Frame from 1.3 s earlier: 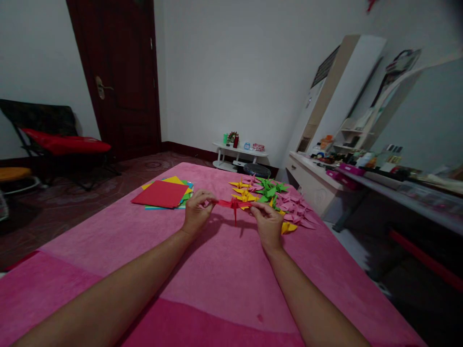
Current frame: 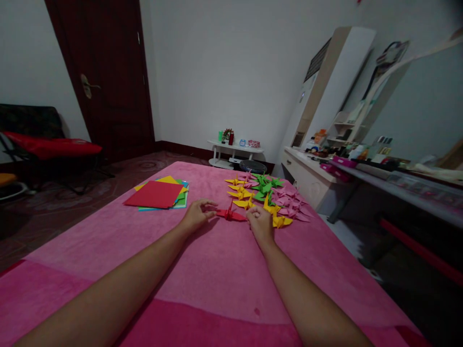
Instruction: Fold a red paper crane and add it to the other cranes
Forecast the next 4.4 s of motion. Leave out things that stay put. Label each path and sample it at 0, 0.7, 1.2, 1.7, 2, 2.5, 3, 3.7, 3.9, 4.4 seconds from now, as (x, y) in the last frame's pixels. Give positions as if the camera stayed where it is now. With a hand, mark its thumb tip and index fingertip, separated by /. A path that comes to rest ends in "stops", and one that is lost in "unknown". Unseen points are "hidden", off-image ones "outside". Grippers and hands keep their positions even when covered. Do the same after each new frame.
left hand: (216, 213)/(217, 206) (228, 228)/(229, 228) (224, 213)/(221, 216) (231, 219)/(229, 207) (229, 218)/(227, 209) (232, 222)/(229, 214) (231, 218)/(232, 216) stops
right hand: (248, 213)/(249, 215) (248, 209)/(250, 212) (240, 211)/(238, 212) (235, 208)/(234, 209) (235, 212)/(235, 212) (235, 212)/(234, 213) (237, 211)/(232, 213) (232, 216)/(228, 218) (232, 215)/(229, 214) (234, 217)/(234, 222)

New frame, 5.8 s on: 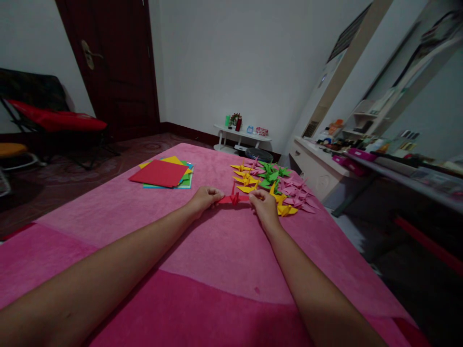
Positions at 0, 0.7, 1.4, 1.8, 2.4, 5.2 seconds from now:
red paper crane: (234, 200) (235, 200) (232, 202) (231, 203) (231, 207) (232, 169)
left hand: (227, 195)/(221, 201) (234, 197)/(230, 187) (237, 208)/(236, 198) (234, 206)/(234, 204) (234, 205)/(234, 204) (226, 175)/(225, 175)
right hand: (250, 194)/(251, 194) (245, 198)/(242, 197) (238, 197)/(240, 197) (237, 201)/(234, 200) (236, 203)/(234, 202) (236, 207)/(233, 208)

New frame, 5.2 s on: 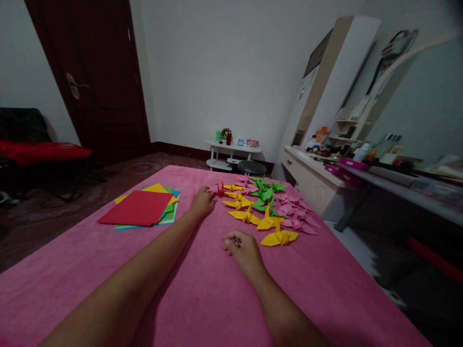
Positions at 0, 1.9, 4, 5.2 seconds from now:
left hand: (216, 199)/(214, 198) (155, 222)/(150, 216) (133, 320)/(140, 308) (152, 209)/(144, 221)

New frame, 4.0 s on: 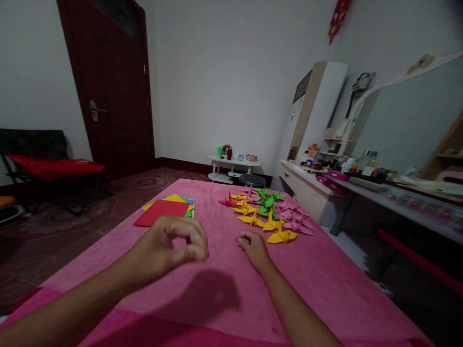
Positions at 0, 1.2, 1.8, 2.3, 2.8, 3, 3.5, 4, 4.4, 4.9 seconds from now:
red paper sheet: (163, 212) (166, 211) (245, 278) (242, 278) (241, 270) (242, 262) (240, 260) (239, 260) (240, 262) (229, 231)
left hand: (171, 300)/(172, 294) (178, 213)/(170, 223) (227, 311)/(229, 309) (218, 302)/(236, 289) (224, 282)/(229, 285) unknown
right hand: (241, 240)/(237, 241) (240, 240)/(236, 241) (257, 256)/(246, 239) (267, 294)/(250, 287) (265, 290)/(252, 284) (260, 268)/(260, 277) (257, 265)/(264, 266) (257, 267)/(262, 263) (257, 269)/(260, 264) (243, 235)/(243, 231)

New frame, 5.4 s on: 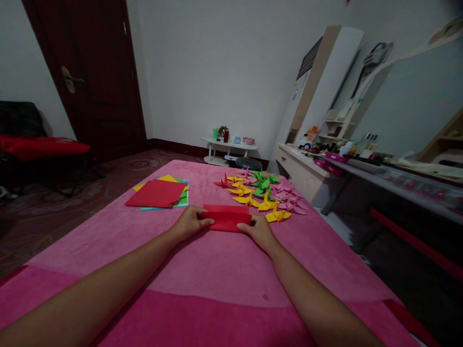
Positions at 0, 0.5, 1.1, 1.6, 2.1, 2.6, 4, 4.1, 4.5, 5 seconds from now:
left hand: (216, 222)/(213, 225) (213, 213)/(211, 217) (211, 209)/(210, 214) (212, 210)/(209, 215) (210, 207)/(208, 211) stops
right hand: (238, 226)/(238, 223) (245, 214)/(249, 224) (247, 215)/(253, 222) (247, 215)/(248, 216) (249, 214)/(250, 217) (248, 212)/(252, 216) (251, 211)/(254, 213) (251, 211)/(254, 213) (252, 211)/(258, 207) (250, 211)/(257, 207)

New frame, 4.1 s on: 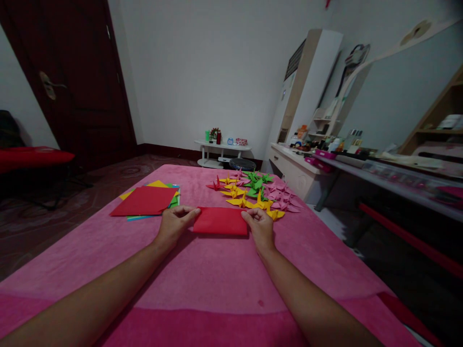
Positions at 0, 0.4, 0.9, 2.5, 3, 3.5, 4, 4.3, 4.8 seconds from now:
red paper sheet: (221, 221) (221, 221) (221, 221) (218, 231) (225, 233) (236, 228) (227, 232) (233, 234) (214, 234)
left hand: (201, 211)/(198, 215) (200, 211)/(198, 215) (200, 211)/(198, 214) (202, 223)/(203, 223) (217, 234)/(211, 229) unknown
right hand: (244, 212)/(247, 215) (245, 212)/(251, 208) (243, 213)/(250, 209) (241, 227)/(237, 220) (240, 228)/(236, 221) (200, 221)/(205, 209) (186, 230)/(200, 209) (192, 236)/(206, 214) (226, 239)/(232, 218)

